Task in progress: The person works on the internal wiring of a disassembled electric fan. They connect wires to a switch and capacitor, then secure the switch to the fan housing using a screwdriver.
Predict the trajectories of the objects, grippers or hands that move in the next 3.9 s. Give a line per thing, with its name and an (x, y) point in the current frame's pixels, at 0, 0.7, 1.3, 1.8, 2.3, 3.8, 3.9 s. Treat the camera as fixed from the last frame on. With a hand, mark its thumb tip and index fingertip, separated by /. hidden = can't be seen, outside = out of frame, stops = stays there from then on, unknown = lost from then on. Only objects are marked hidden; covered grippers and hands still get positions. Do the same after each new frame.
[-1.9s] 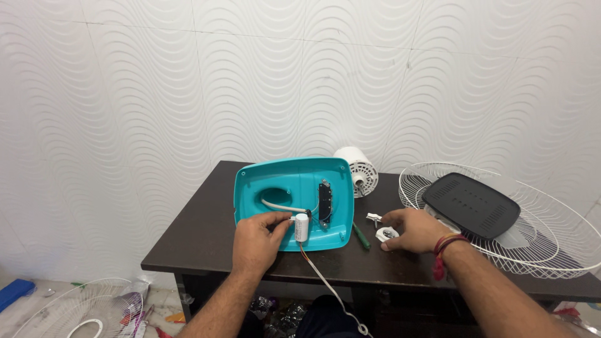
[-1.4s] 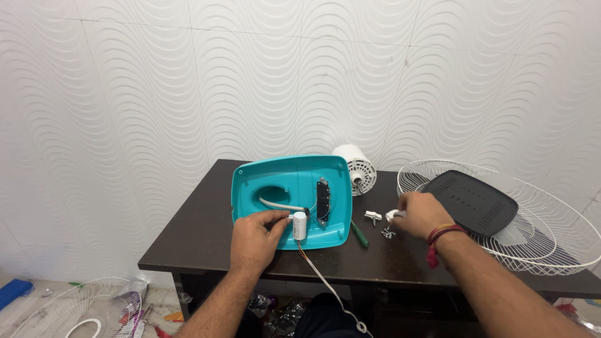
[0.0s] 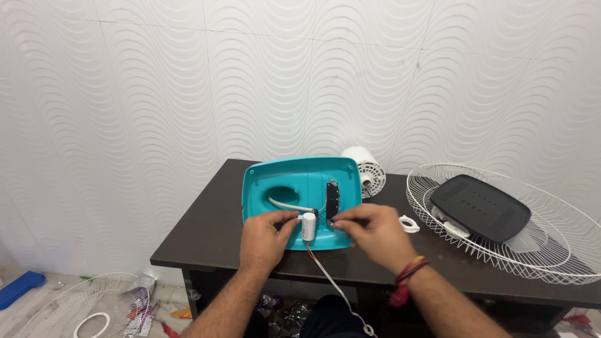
small metal screw: (331, 222) (297, 216) hidden hidden hidden hidden hidden
right hand: (339, 224)/(336, 221) (301, 221)/(301, 215) (300, 222)/(299, 219) (299, 221)/(298, 217) (298, 219)/(300, 216) (364, 226)/(376, 221) (359, 235)/(371, 229)

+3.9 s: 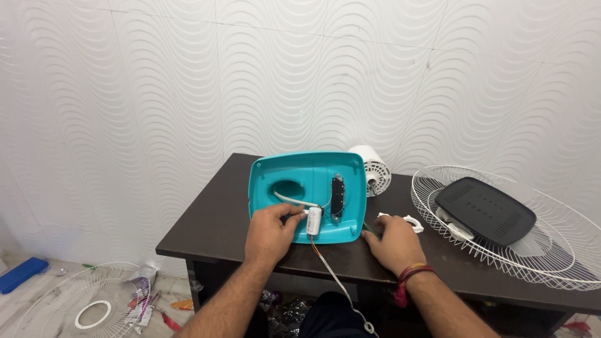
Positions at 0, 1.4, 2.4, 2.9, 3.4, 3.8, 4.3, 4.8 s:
green-handled screwdriver: (370, 231) (317, 223) hidden hidden hidden hidden hidden hidden
right hand: (365, 233)/(377, 228) (318, 231)/(328, 228) (317, 228)/(318, 222) (318, 228)/(321, 220) (320, 228)/(321, 220) (315, 231)/(318, 222) (319, 233)/(316, 219) (320, 224)/(321, 220)

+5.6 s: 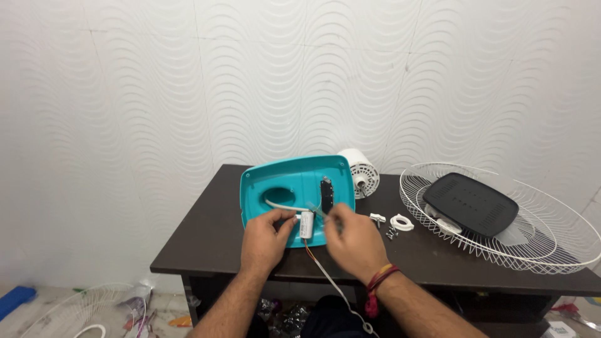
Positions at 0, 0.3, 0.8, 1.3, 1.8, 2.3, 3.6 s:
teal fan base housing: (298, 200) (298, 200) (298, 200) (301, 201) (302, 209) (304, 216) (300, 212)
green-handled screwdriver: (324, 215) (343, 218) (342, 224) (341, 226) (303, 243) (327, 258) (316, 229)
white cylindrical capacitor: (306, 224) (306, 226) (309, 224) (307, 224) (305, 226) (309, 244) (313, 239)
left hand: (296, 219)/(293, 214) (297, 220)/(294, 213) (284, 216)/(288, 206) (256, 216)/(247, 193) (257, 233)/(254, 206) (288, 233)/(257, 211) (267, 242)/(261, 203)
right hand: (329, 221)/(330, 225) (346, 225)/(344, 228) (343, 227)/(342, 228) (341, 228)/(340, 229) (306, 247)/(306, 242) (321, 259)/(324, 255) (324, 229)/(332, 233)

